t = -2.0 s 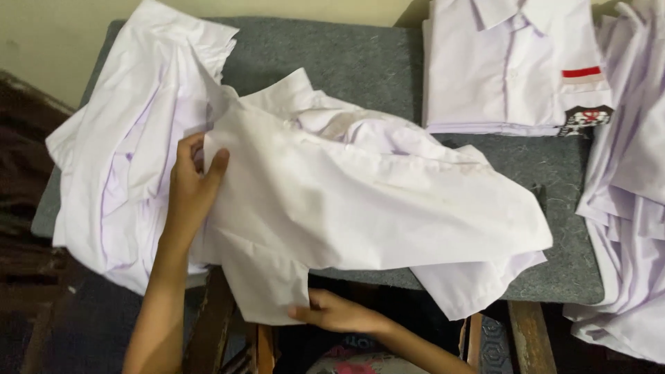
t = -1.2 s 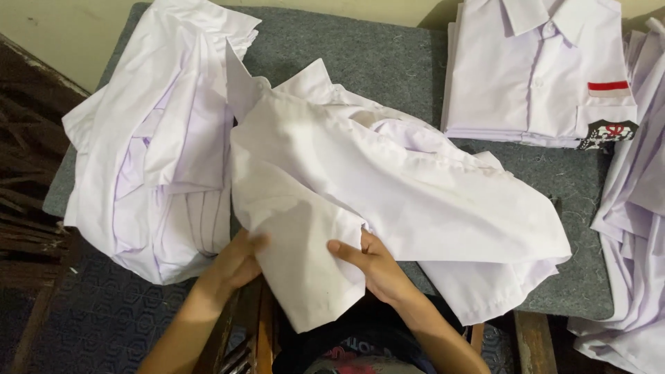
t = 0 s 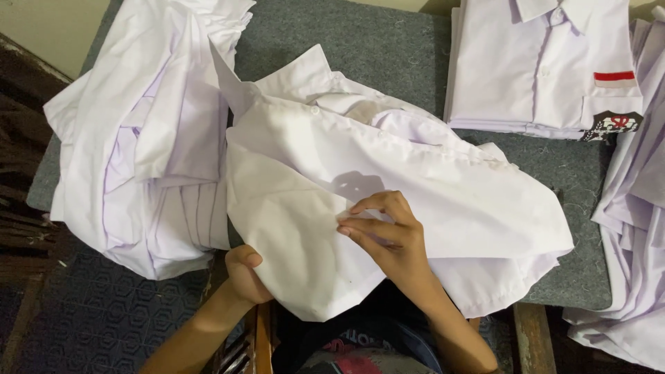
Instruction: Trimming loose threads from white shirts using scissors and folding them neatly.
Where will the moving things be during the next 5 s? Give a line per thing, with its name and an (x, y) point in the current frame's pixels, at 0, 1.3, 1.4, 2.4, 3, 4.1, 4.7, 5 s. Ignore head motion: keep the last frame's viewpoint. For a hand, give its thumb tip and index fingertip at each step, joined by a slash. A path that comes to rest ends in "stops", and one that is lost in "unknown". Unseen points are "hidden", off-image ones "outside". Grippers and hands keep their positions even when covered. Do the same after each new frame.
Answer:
white short-sleeved shirt with pocket badge: (379, 187) (375, 190) (375, 193) (346, 199) (379, 159) (385, 200) (382, 203) (389, 201)
left hand: (259, 259)/(299, 220) (258, 246)/(301, 221) (260, 246)/(299, 222) (166, 267)/(185, 275) (159, 177)/(198, 166) (199, 283)/(206, 280) (188, 260)/(194, 260) (211, 139)/(218, 123)
right hand: (345, 229)/(340, 220) (414, 285)/(411, 278) (425, 286)/(422, 279) (545, 270)/(563, 261) (614, 169)/(624, 178) (555, 306)/(561, 301) (559, 330)/(565, 313) (611, 187)/(616, 178)

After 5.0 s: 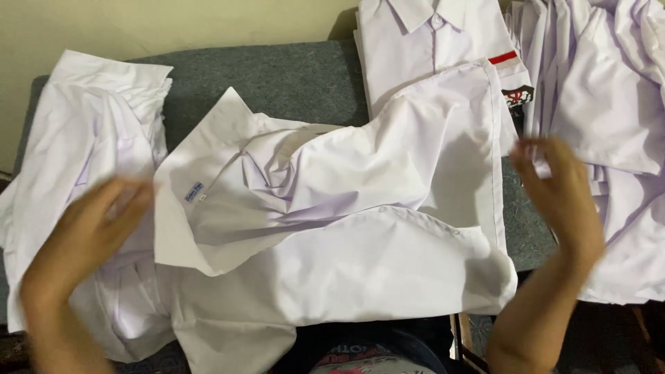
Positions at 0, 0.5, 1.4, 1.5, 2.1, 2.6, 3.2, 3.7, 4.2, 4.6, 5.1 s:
white short-sleeved shirt with pocket badge: (338, 218) (341, 213) (324, 189) (325, 192) (326, 194) (323, 196) (329, 222) (332, 254) (339, 250) (351, 236) (354, 210)
left hand: (145, 210)/(151, 192) (235, 120)/(224, 110) (106, 97)/(88, 99) (108, 103)/(90, 104) (106, 118)/(88, 122) (120, 146)/(99, 148) (105, 248)/(94, 249) (111, 305)/(150, 278) (313, 149)/(296, 131) (243, 74)/(241, 84) (164, 23)/(173, 37)
right hand: (514, 157)/(517, 147) (477, 80)/(492, 89) (539, 92)/(538, 100) (535, 95)/(530, 97) (405, 33)/(377, 19) (487, 54)/(494, 63) (541, 199)/(535, 202) (504, 268)/(496, 252) (524, 158)/(528, 188) (536, 157)/(540, 165) (562, 121)/(580, 120)

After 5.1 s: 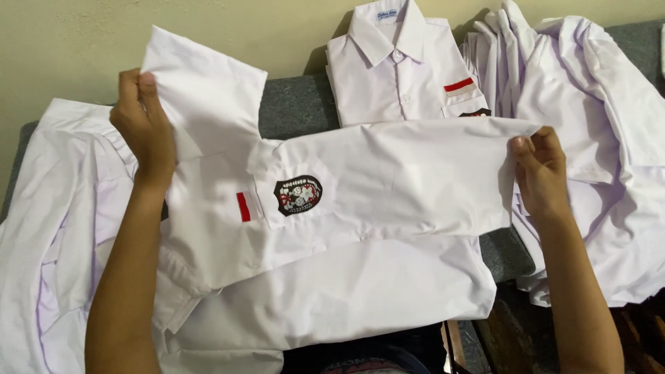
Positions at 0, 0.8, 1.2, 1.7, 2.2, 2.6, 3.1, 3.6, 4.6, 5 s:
white short-sleeved shirt with pocket badge: (332, 234) (332, 196) (336, 195) (334, 196) (332, 197) (333, 211) (331, 208) stops
left hand: (142, 75)/(152, 85) (145, 11)/(146, 20) (196, 66)/(187, 55) (248, 222)/(253, 196) (155, 220)/(187, 195) (188, 233)/(211, 219) (363, 218)/(379, 201) (403, 198)/(416, 194) (394, 185)/(396, 179) (392, 183)/(395, 180)
right hand: (517, 140)/(533, 138) (497, 52)/(501, 64) (474, 77)/(485, 57) (482, 132)/(498, 127) (491, 154)/(500, 155) (476, 178)/(490, 167) (441, 199)/(434, 188) (467, 199)/(461, 196) (484, 175)/(487, 168) (470, 178)/(472, 169)

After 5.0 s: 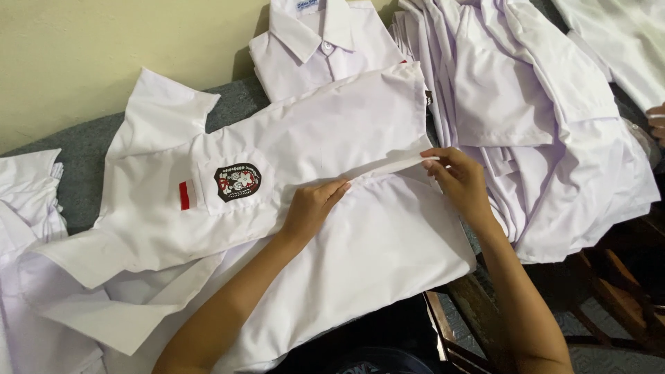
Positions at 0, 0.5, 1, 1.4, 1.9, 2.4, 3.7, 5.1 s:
left hand: (348, 187)/(350, 182) (355, 196)/(361, 191) (359, 209)/(361, 207) (359, 215)/(369, 203) (358, 215)/(372, 198) (357, 216)/(372, 199) (358, 214)/(363, 208) (338, 187)/(343, 152)
right hand: (424, 166)/(424, 156) (432, 169)/(429, 164) (433, 188)/(436, 177) (430, 186)/(428, 170) (376, 225)/(382, 191) (398, 210)/(398, 185) (319, 157)/(318, 149) (410, 147)/(409, 141)

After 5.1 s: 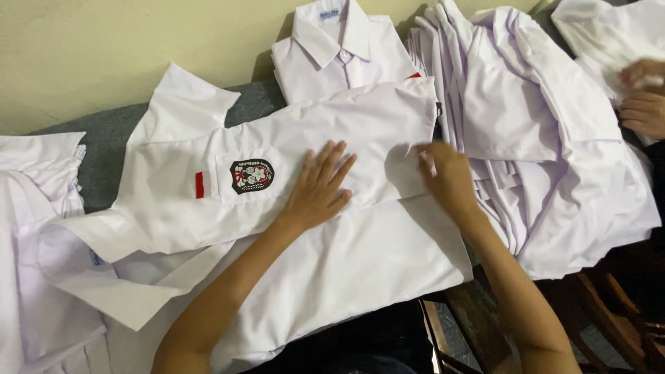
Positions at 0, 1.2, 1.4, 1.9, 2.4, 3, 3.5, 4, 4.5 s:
left hand: (346, 187)/(353, 153) (284, 101)/(275, 116) (274, 102)/(264, 121) (264, 102)/(255, 118) (279, 106)/(271, 108) (280, 110)/(270, 115) (279, 109)/(271, 117) (279, 109)/(271, 117) (274, 103)/(268, 105)
right hand: (418, 152)/(417, 147) (423, 56)/(426, 70) (419, 57)/(424, 69) (414, 62)/(424, 69) (325, 118)/(324, 95) (400, 93)/(401, 74) (395, 155)/(394, 147) (405, 144)/(406, 143) (460, 136)/(455, 129)

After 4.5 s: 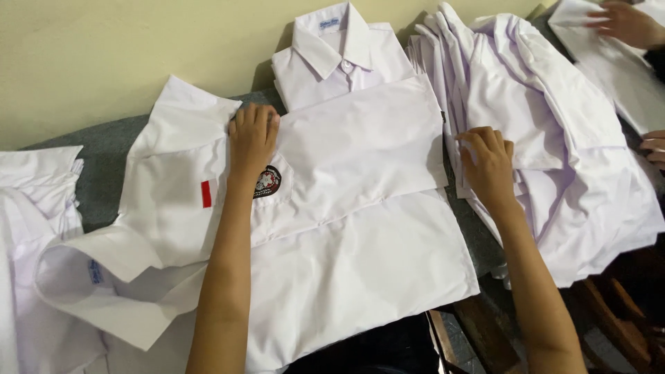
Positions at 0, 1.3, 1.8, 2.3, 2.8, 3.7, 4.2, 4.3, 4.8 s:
left hand: (276, 115)/(269, 117) (110, 128)/(110, 147) (148, 111)/(147, 123) (148, 118)/(137, 111) (180, 135)/(171, 119) (193, 141)/(169, 121) (189, 138)/(171, 119) (185, 139)/(171, 120) (230, 188)/(221, 161)
right hand: (463, 145)/(459, 139) (422, 69)/(424, 61) (308, 96)/(308, 83) (219, 112)/(238, 98) (229, 97)/(225, 89) (165, 120)/(167, 109) (210, 159)/(199, 138) (225, 170)/(214, 148) (264, 212)/(249, 186)

